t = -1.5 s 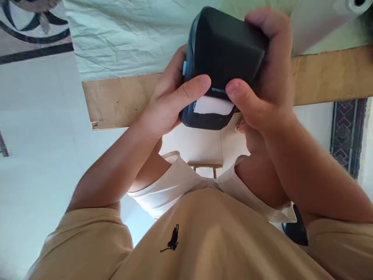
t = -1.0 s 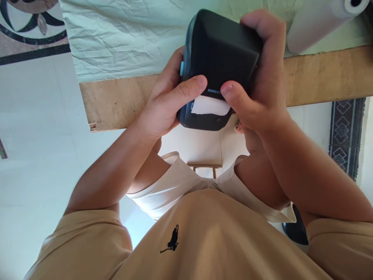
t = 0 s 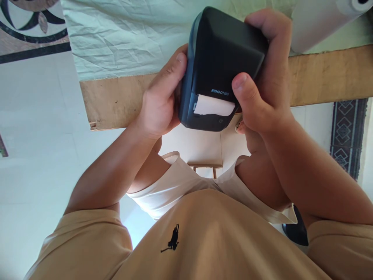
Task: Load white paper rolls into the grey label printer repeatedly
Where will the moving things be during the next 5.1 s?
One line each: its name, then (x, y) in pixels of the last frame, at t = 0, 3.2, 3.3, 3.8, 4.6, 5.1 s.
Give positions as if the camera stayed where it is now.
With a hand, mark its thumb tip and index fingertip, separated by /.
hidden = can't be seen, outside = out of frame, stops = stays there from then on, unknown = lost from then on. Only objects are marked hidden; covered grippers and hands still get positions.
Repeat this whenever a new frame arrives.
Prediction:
grey label printer: (220, 68) (223, 75) (224, 75) (216, 80) (218, 72) (218, 72)
white paper roll with wide core: hidden (228, 74) (230, 74) (225, 83) (297, 38) (276, 41)
left hand: (184, 53)/(223, 52) (205, 57)/(222, 53) (207, 63)/(220, 60) (215, 73)/(218, 70) (194, 48)/(225, 47) (194, 52)/(222, 52)
right hand: (240, 82)/(247, 25) (290, 50)/(293, 40) (282, 56)/(279, 58) (229, 100)/(235, 69) (257, 63)/(276, 50) (285, 46)/outside

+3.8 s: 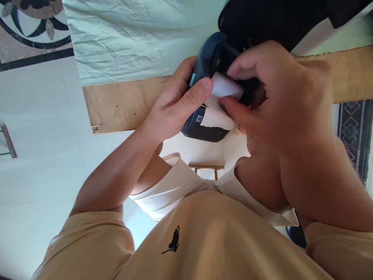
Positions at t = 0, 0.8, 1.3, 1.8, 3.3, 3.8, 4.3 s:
grey label printer: (214, 87) (217, 78) (217, 78) (217, 77) (220, 72) (220, 73) (213, 82)
white paper roll with wide core: (224, 89) (297, 43) (272, 47) stops
white paper roll with narrow core: (323, 33) (323, 33) hidden hidden (326, 46) (290, 52) (232, 61)
left hand: (213, 81)/(217, 77) (192, 56)/(223, 54) (192, 60)/(220, 59) (192, 62)/(219, 55) (191, 61)/(218, 52) (191, 62)/(215, 52) (197, 68)/(208, 56)
right hand: (229, 105)/(234, 74) (257, 67)/(277, 53) (286, 50)/outside unknown

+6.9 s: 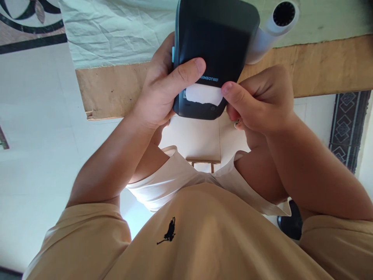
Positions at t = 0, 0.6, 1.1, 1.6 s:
grey label printer: (212, 56) (219, 63) (214, 56) (207, 60)
left hand: (201, 63)/(203, 49) (209, 56)/(210, 54) (197, 55)/(208, 49) (204, 54)/(208, 44)
right hand: (224, 87)/(234, 117) (228, 94)/(233, 119) (224, 94)/(232, 119) unknown

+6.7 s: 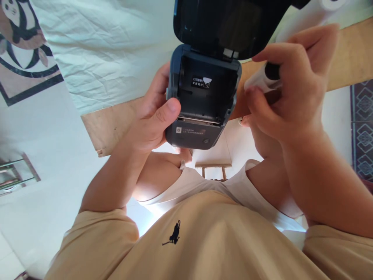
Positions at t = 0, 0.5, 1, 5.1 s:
grey label printer: hidden (204, 87) (201, 90) (236, 83)
white paper roll with wide core: (265, 78) (279, 69) (211, 81) (238, 96)
right hand: (262, 94)/(260, 57) (264, 94)/(286, 34) (226, 94)/(207, 72) (262, 86)/(258, 79)

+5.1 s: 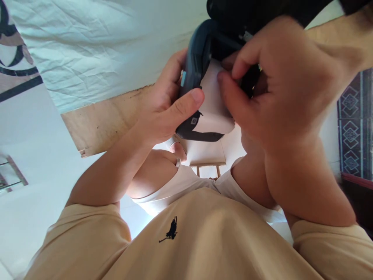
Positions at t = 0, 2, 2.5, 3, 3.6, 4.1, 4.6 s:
grey label printer: (213, 78) (209, 67) (210, 64) (209, 64) (211, 62) (211, 65) (209, 67)
white paper roll with wide core: (217, 92) outside stops
white paper roll with narrow core: hidden (287, 10) (274, 29) (266, 59) (270, 64) (286, 53) (226, 62)
left hand: (198, 94)/(208, 54) (174, 52)/(199, 42) (177, 56)/(200, 42) (180, 60)/(208, 44) (182, 61)/(200, 41) (180, 60)/(200, 45) (186, 69)/(198, 38)
right hand: (239, 81)/(238, 74) (327, 26)/outside (262, 54)/outside (262, 84)/(270, 41) (265, 80)/(272, 33) (276, 75)/(309, 3) (237, 82)/(226, 42)

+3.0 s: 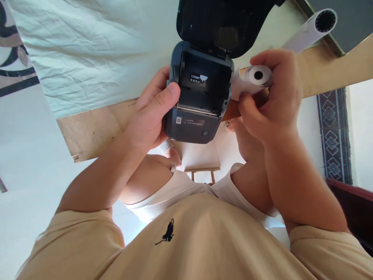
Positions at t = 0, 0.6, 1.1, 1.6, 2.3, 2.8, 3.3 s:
grey label printer: (201, 86) (202, 84) (202, 86) (201, 88) (205, 84) (206, 87) (205, 93)
white paper roll with narrow core: (251, 80) (253, 84) (265, 78) (215, 84) (201, 96) (204, 107) hidden
left hand: (176, 83)/(200, 69) (177, 84)/(193, 67) (176, 82)/(193, 68) (181, 91)/(191, 64) (194, 115)/(189, 55) (194, 128)/(185, 49) (197, 122)/(190, 63)
right hand: (248, 100)/(252, 67) (250, 98)/(253, 62) (257, 95)/(277, 45) (224, 101)/(214, 70) (199, 130)/(195, 123) unknown

